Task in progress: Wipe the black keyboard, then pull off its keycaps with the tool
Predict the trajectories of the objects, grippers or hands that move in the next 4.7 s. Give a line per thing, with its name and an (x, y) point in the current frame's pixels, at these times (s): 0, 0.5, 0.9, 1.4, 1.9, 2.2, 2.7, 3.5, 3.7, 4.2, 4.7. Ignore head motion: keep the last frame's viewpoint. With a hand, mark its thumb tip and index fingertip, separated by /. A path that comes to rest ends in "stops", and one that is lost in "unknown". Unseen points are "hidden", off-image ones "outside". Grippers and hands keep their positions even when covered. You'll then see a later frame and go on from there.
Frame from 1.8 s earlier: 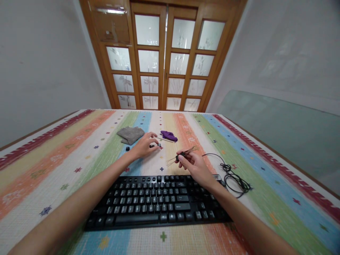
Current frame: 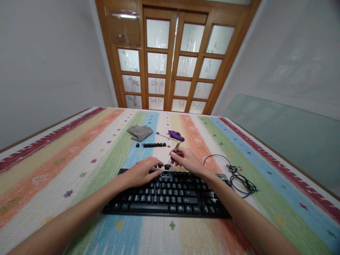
wire keycap puller: (174, 152) (181, 154) (186, 156) (191, 154) (192, 157) (190, 160) (188, 164) (176, 156) (180, 149) (180, 153) (188, 153)
black keycap: (167, 167) (172, 168) (176, 164) (175, 156) (168, 143) stops
left hand: (161, 172)/(163, 169) (172, 171)/(172, 169) (180, 171)/(180, 163) (176, 158)/(177, 157) (169, 146)/(170, 146) (169, 146)/(169, 145) (168, 153)/(170, 151) (168, 175)/(172, 176) (168, 175)/(171, 176) (174, 168)/(176, 159) (178, 167)/(180, 158)
right hand: (169, 154)/(170, 157) (177, 158)/(176, 159) (183, 159)/(180, 159) (188, 157)/(185, 156) (188, 160)/(185, 160) (187, 163)/(184, 163) (184, 167)/(183, 167) (171, 163)/(174, 165) (172, 153)/(176, 156) (173, 156)/(172, 156) (182, 155)/(181, 156)

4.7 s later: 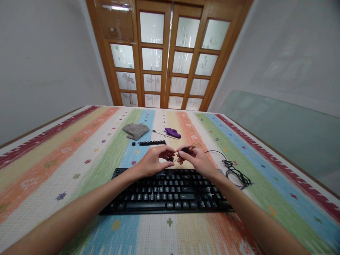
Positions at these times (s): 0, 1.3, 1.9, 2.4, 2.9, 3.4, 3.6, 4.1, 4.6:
wire keycap puller: (184, 150) (192, 153) (185, 158) (186, 148) (188, 152) (193, 152) (193, 153) (194, 155) (195, 156)
black keycap: (171, 159) (167, 141) stops
black keycap: hidden hidden hidden (179, 162) (178, 164) (178, 154) (174, 144) (172, 140) (172, 141)
left hand: (175, 165)/(176, 155) (168, 144)/(169, 142) (170, 165)/(171, 167) (169, 165)/(171, 166) (181, 172)/(181, 161) (178, 157)/(177, 154) (173, 147)/(173, 145) (172, 143)/(171, 142) (170, 144)/(171, 140)
right hand: (178, 152)/(177, 153) (187, 156)/(185, 155) (177, 163)/(179, 163) (179, 148)/(183, 156) (183, 156)/(181, 158) (187, 155)/(186, 157) (187, 156)/(187, 157) (187, 159)/(187, 160) (187, 162)/(189, 162)

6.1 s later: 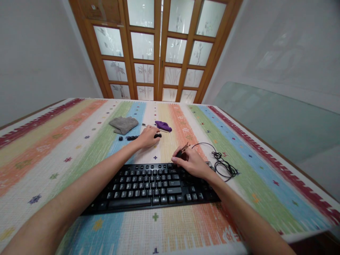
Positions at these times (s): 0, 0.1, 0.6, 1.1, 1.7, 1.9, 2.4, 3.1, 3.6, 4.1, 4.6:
wire keycap puller: (180, 154) (179, 155) (171, 147) (179, 147) (184, 146) (187, 144) (186, 145) (186, 150) (178, 159) (176, 147) (184, 146)
black keycap: hidden hidden hidden (167, 159) (171, 154) (172, 145) (163, 134) stops
left hand: (158, 138)/(160, 134) (157, 139)/(160, 134) (161, 162)/(162, 165) (170, 167)/(172, 155) (170, 157)/(173, 157) (172, 148)/(172, 147) (164, 137)/(165, 136) (162, 136)/(162, 135) (166, 145)/(167, 145) (168, 166)/(167, 168) (177, 168)/(178, 157)
right hand: (171, 159)/(174, 161) (171, 160)/(172, 161) (162, 152)/(169, 156) (171, 150)/(172, 152) (175, 147)/(176, 150) (178, 143)/(179, 148) (177, 147)/(178, 151) (178, 156)/(180, 158) (172, 167)/(174, 165) (169, 153)/(175, 158) (179, 149)/(178, 152)

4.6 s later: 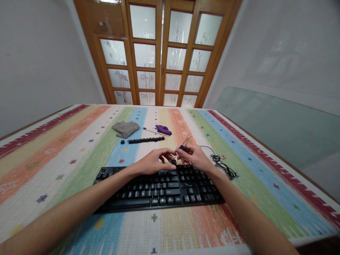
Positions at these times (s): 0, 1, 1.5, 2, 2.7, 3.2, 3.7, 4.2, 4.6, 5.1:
wire keycap puller: (182, 148) (185, 145) (186, 146) (184, 147) (179, 155) (139, 160) (104, 161) (90, 170) (108, 149) (106, 142)
black keycap: (174, 162) (170, 138) (167, 137) stops
left hand: (176, 169)/(176, 159) (171, 142)/(171, 140) (168, 139)/(168, 139) (167, 139)/(166, 139) (127, 147)/(129, 147) (100, 170)/(105, 170) (92, 171)/(100, 173) (90, 177)/(92, 179) (93, 178)/(100, 175) (99, 167)/(101, 166)
right hand: (177, 151)/(176, 154) (178, 147)/(180, 153) (178, 149)/(180, 153) (176, 150)/(178, 154) (171, 158)/(173, 157) (128, 165)/(131, 165) (90, 170)/(99, 175) (80, 179)/(90, 175) (98, 154)/(102, 163) (93, 147)/(102, 155)

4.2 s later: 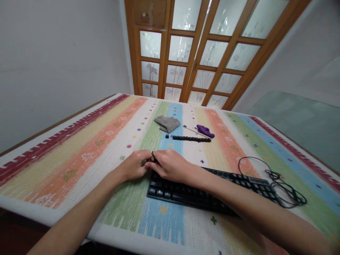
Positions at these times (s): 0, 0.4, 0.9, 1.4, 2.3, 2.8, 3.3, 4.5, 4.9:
wire keycap puller: (153, 157) (165, 141) (168, 134) (173, 144) (205, 139) (207, 146) (192, 149) (172, 153) (158, 160)
black keycap: hidden (158, 159) (159, 154) (165, 158) (179, 148) (171, 146) (164, 142) stops
left hand: (148, 164)/(151, 166) (151, 165)/(156, 164) (159, 156)/(158, 155) (165, 160)/(162, 159) (177, 153)/(179, 147) (173, 151)/(173, 149) (166, 145)/(166, 142) (164, 143)/(165, 136) (164, 144)/(164, 139)
right hand: (148, 164)/(152, 162) (155, 143)/(160, 154) (157, 137)/(162, 146) (167, 148)/(168, 153) (199, 138)/(197, 143) (201, 146)/(199, 151) (187, 151)/(187, 158) (163, 159)/(165, 162) (154, 165)/(159, 165)

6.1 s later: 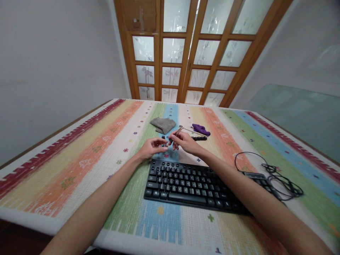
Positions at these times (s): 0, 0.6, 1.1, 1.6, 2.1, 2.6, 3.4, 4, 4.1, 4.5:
wire keycap puller: (175, 134) (184, 135) (176, 153) (171, 156) (165, 146) (179, 133) (187, 137) (190, 136) (190, 136) (194, 133)
black keycap: hidden hidden hidden hidden (166, 162) (167, 148) (173, 147) (177, 148) (177, 147) (170, 141)
left hand: (168, 149)/(167, 143) (166, 144)/(166, 142) (166, 143)/(167, 142) (164, 143)/(167, 139) (159, 141)/(162, 139) (170, 148)/(170, 144) (173, 154)/(169, 142) (178, 152)/(180, 147) (178, 151)/(180, 148) (171, 143)/(172, 144)
right hand: (169, 135)/(170, 140) (175, 137)/(178, 142) (169, 158)/(170, 162) (163, 160)/(165, 163) (158, 149)/(164, 157) (172, 132)/(173, 139) (183, 138)/(178, 141) (185, 138)/(182, 141) (185, 138)/(182, 140) (187, 134)/(186, 139)

